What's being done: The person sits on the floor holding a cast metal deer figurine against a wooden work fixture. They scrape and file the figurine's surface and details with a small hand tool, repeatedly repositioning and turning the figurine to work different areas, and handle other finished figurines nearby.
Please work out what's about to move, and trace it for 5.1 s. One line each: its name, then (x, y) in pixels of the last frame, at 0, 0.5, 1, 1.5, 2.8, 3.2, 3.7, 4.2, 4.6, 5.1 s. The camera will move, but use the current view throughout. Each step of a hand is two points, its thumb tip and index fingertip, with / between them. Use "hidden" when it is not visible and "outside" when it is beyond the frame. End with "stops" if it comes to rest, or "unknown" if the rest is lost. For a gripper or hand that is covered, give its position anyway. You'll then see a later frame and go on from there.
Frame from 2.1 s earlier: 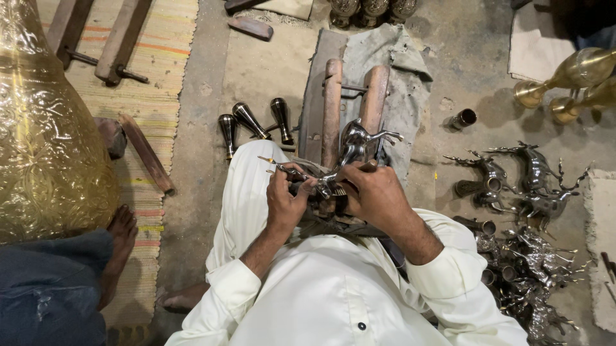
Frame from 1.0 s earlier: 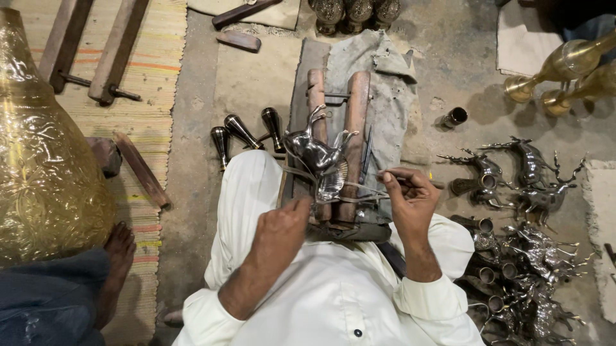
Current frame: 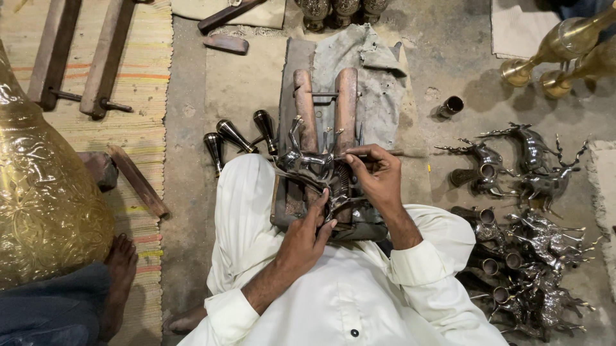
small metal scraping tool: (377, 156) (371, 152) (370, 156) (372, 161) (374, 173) (375, 178) (375, 166) (373, 155) stops
right hand: (350, 157)/(349, 152) (347, 154)/(346, 151) (347, 162)/(346, 157) (351, 167)/(347, 161) (351, 177)/(350, 173) (353, 184)/(350, 178) (351, 168)/(349, 163) (349, 156)/(348, 154) (350, 163)/(346, 159) (350, 166)/(348, 163)

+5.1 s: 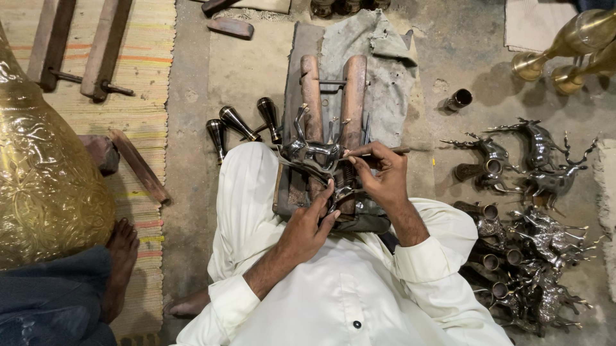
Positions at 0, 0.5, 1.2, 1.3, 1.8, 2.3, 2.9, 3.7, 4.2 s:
dark metal deer figurine: (318, 154) (318, 154) (317, 153) (317, 153) (318, 153) (320, 152) (320, 155) (342, 164) (372, 174)
small metal scraping tool: (377, 152) (377, 156) (377, 160) (377, 160) (377, 167) (378, 169) (384, 146) (392, 146) (404, 159)
left hand: (335, 214)/(329, 179) (335, 214)/(329, 179) (335, 214)/(329, 179) (335, 214)/(329, 179) (337, 213)/(330, 178) (338, 213)/(333, 179) (336, 202)/(332, 197) (397, 319)/(424, 326) (412, 312)/(434, 337)
right hand: (354, 157)/(352, 154) (356, 160)/(351, 154) (356, 165)/(351, 159) (358, 166)/(352, 159) (354, 169)/(352, 164) (360, 176)/(354, 168) (332, 160)/(346, 132) (333, 164)/(354, 121) (368, 159)/(380, 135)

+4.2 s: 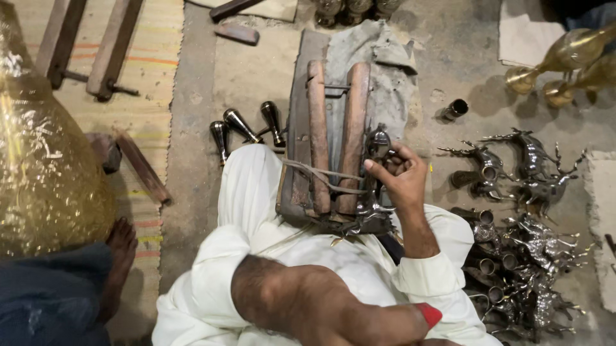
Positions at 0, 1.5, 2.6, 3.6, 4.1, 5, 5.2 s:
small metal scraping tool: (404, 163) (419, 170) (414, 168) (413, 176) (413, 166) (413, 168) (411, 172)
left hand: (417, 306)/(439, 328) (365, 182)/(387, 137) (366, 185)/(382, 139) (372, 183)/(381, 137) stops
right hand: (369, 163)/(381, 140) (392, 174)/(391, 165) (394, 177)/(390, 169) (388, 186)/(388, 181) (388, 171)/(384, 163) (390, 176)/(388, 172) (388, 177)/(388, 172)

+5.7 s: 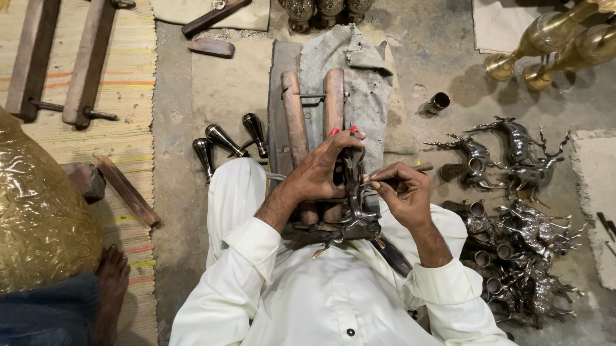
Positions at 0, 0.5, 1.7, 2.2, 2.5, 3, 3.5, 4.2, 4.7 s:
dark metal deer figurine: (353, 183) (354, 180) (343, 168) stops
small metal scraping tool: (398, 175) (383, 208) (385, 173) stops
left hand: (362, 185)/(359, 141) (354, 187)/(355, 141) (337, 164)/(336, 140) (343, 166)/(338, 140) (341, 167)/(337, 141) stops
right hand: (374, 183)/(375, 180) (382, 201)/(367, 208) (362, 179)/(358, 171) (365, 180)/(359, 172) (362, 180)/(359, 173) (362, 183)/(362, 177) (366, 176)/(359, 169) (369, 181)/(359, 174) (363, 181)/(360, 174)

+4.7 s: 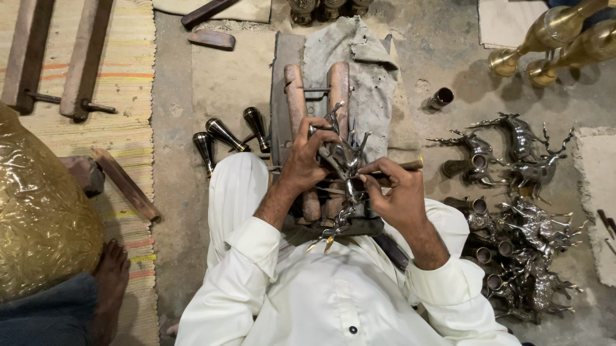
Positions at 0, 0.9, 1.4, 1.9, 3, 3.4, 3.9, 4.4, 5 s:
dark metal deer figurine: (346, 163) (346, 161) (366, 165) (388, 159) (355, 170) stops
small metal scraping tool: (390, 169) (396, 146) (399, 149) hidden (407, 182) (380, 147) (382, 147) (384, 151) (386, 156)
left hand: (339, 164)/(337, 137) (344, 161)/(341, 134) (354, 166)/(366, 131) (376, 202)/(360, 172) (331, 154)/(330, 142) (333, 154)/(334, 146) stops
right hand: (366, 177)/(363, 170) (355, 166)/(372, 136) (357, 168)/(367, 144) (396, 154)/(389, 152) (382, 182)/(383, 171) (364, 154)/(357, 148) (367, 158)/(359, 152) (369, 162)/(360, 157) (368, 166)/(363, 160)

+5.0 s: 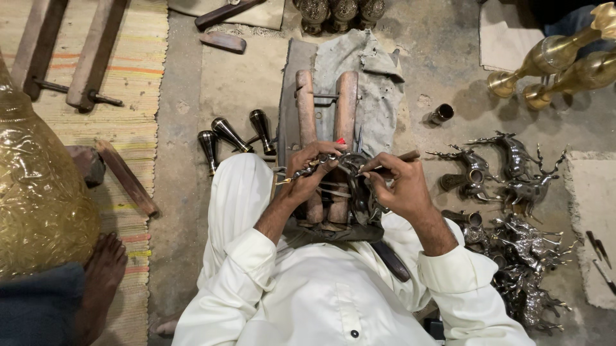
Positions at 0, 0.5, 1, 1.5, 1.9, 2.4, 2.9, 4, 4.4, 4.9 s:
dark metal deer figurine: (355, 178) (372, 182) (374, 184) (375, 184) (376, 184) (371, 182) (358, 183) stops
small metal scraping tool: (388, 164) (414, 178) (416, 182) (418, 189) (417, 192) (415, 184) (388, 161) (388, 163) (390, 165) (392, 169)
left hand: (338, 162)/(337, 154) (359, 166)/(367, 151) (364, 163)/(369, 149) (366, 164)/(372, 151) (367, 164)/(372, 150) (362, 162)/(367, 149) (336, 167)/(341, 157) stops
right hand: (370, 174)/(365, 168) (389, 178)/(388, 174) (391, 181)/(391, 178) (392, 186)/(393, 182) (392, 192)/(393, 185) (391, 182)/(393, 178) (369, 166)/(366, 162) (369, 171)/(368, 166) (375, 175)/(369, 169) (372, 177)/(370, 174)

